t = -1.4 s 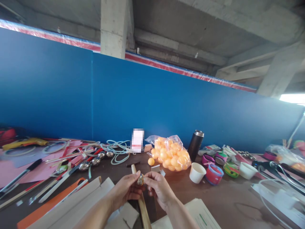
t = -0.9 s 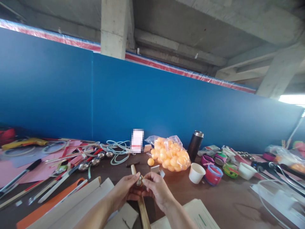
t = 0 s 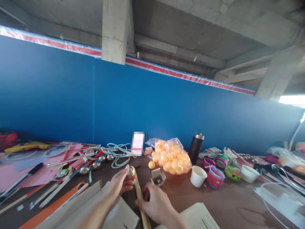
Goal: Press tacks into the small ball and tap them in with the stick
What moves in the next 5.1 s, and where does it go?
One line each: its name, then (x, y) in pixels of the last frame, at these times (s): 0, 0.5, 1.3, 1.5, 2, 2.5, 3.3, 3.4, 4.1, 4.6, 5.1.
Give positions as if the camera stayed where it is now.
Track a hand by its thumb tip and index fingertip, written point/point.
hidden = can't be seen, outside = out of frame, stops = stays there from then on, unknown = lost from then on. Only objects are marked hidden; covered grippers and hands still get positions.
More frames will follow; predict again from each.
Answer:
small tack-studded orange ball: (132, 171) (125, 167) (118, 166) (119, 165) (119, 163) (117, 164) (118, 165) (118, 165) (119, 166) (120, 167) (122, 168)
small wooden-handled hammer: (140, 197) (143, 185) (136, 185) (140, 181) (141, 180) (136, 183) (138, 182) (140, 182) (137, 183) (140, 183) (142, 198)
left hand: (131, 167)/(134, 172) (124, 165)/(125, 167) (118, 164)/(119, 165) (118, 164)/(119, 164) (117, 164)/(120, 161) (116, 164)/(119, 162) (115, 165)/(119, 164) (116, 165)/(119, 164) (118, 165)/(120, 165) stops
right hand: (139, 200)/(145, 193) (147, 195)/(147, 193) (146, 203)/(143, 195) (146, 200)/(144, 193) (147, 198)/(146, 191) (146, 202)/(143, 193) (148, 202)/(145, 195) (148, 199)/(146, 193) (147, 202)/(144, 194) (148, 200)/(145, 194) (151, 183)/(150, 187)

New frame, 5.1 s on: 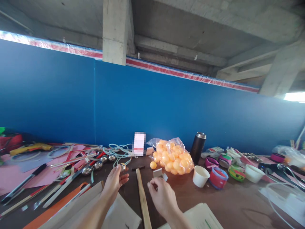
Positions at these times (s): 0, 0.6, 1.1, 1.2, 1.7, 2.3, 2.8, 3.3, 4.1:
small tack-studded orange ball: (123, 168) (125, 168) (126, 168) (126, 168) (126, 168) (132, 170) (141, 178) stops
left hand: (122, 166)/(123, 166) (124, 166)/(125, 167) (124, 166)/(126, 167) (125, 166)/(126, 167) (125, 166)/(127, 167) (131, 167)/(133, 167) (139, 173)/(144, 177) (139, 173)/(146, 180) (139, 175)/(144, 177)
right hand: (153, 184)/(152, 187) (160, 178)/(160, 181) (158, 179)/(158, 181) (159, 178)/(158, 182) (158, 180)/(158, 183) (158, 172)/(158, 175) (151, 175)/(150, 179) (148, 178)/(147, 178) (150, 175)/(147, 176)

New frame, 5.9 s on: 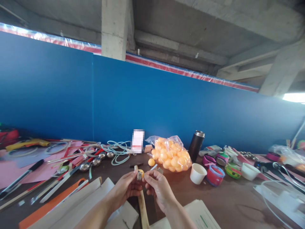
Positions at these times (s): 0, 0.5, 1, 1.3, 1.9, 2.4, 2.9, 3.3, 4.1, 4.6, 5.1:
small tack-studded orange ball: (140, 175) (141, 177) (141, 178) (141, 178) (140, 180) (140, 179) (131, 166) (129, 165) (119, 158) (117, 159) (117, 160)
small wooden-handled hammer: (142, 200) (142, 200) (142, 200) (142, 200) (142, 200) (142, 200) (139, 193) (143, 188) (138, 175) (132, 181) (131, 182)
left hand: (137, 171)/(144, 177) (138, 173)/(145, 180) (138, 173)/(145, 180) (138, 174)/(145, 181) (138, 174)/(145, 182) (137, 173)/(144, 182) (128, 165)/(133, 167) (126, 164)/(132, 161) (115, 159)/(120, 157) (115, 159)/(119, 158) (115, 159)/(119, 160)
right hand: (146, 175)/(146, 177) (146, 176)/(146, 179) (146, 176)/(146, 180) (146, 177)/(146, 180) (145, 178)/(146, 180) (146, 174)/(147, 178) (140, 204)/(144, 196) (144, 192)/(143, 192) (142, 195)/(141, 184) (142, 201)/(138, 190) (142, 202)/(137, 191)

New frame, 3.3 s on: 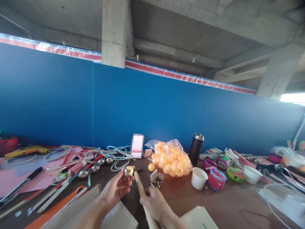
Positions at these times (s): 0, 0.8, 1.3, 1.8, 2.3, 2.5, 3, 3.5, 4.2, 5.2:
small tack-studded orange ball: (129, 171) (118, 164) (116, 165) (116, 166) (116, 165) (116, 165) (117, 166) (116, 166) (116, 166) (121, 167)
small wooden-handled hammer: (142, 195) (139, 181) (133, 187) (132, 188) (137, 182) (138, 182) (135, 183) (133, 185) (131, 188) (136, 199)
left hand: (125, 170)/(132, 167) (115, 165)/(120, 163) (114, 165)/(118, 164) (114, 165)/(118, 166) (114, 165)/(119, 163) (114, 165)/(120, 163) (114, 165)/(120, 165) (114, 165)/(118, 167) (113, 165)/(117, 168) (119, 166)/(124, 166)
right hand: (144, 199)/(143, 199) (142, 202)/(141, 191) (142, 209)/(138, 197) (141, 210)/(137, 198) (142, 205)/(140, 190) (142, 206)/(140, 190) (142, 206)/(139, 193) (142, 209)/(138, 196) (142, 208)/(138, 200) (140, 197)/(141, 201)

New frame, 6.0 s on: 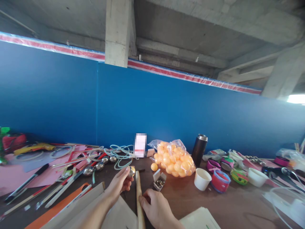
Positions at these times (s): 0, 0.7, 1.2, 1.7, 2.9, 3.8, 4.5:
small tack-studded orange ball: (132, 171) (133, 172) (134, 173) (134, 173) (135, 172) (138, 175) (141, 179)
left hand: (130, 169)/(134, 168) (132, 169)/(135, 169) (133, 169)/(135, 170) (133, 169)/(136, 170) (133, 169)/(137, 171) (135, 171)/(141, 176) (137, 173)/(145, 181)
right hand: (143, 196)/(144, 200) (160, 179)/(158, 183) (160, 181)/(159, 183) (162, 182)/(160, 182) (162, 172)/(162, 174) (156, 172)/(155, 176) (149, 179)/(147, 179)

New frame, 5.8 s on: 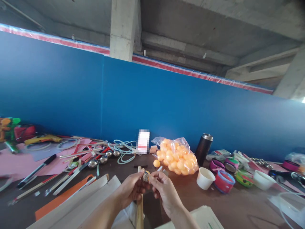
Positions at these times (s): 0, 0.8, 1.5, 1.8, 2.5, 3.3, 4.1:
small tack-studded orange ball: (146, 176) (146, 177) (146, 177) (146, 177) (146, 178) (145, 177) (140, 170)
left hand: (142, 168)/(150, 180) (143, 169)/(150, 181) (143, 169)/(149, 181) (142, 169)/(149, 180) (143, 169)/(150, 180) (144, 170)/(150, 181) (137, 165)/(142, 173)

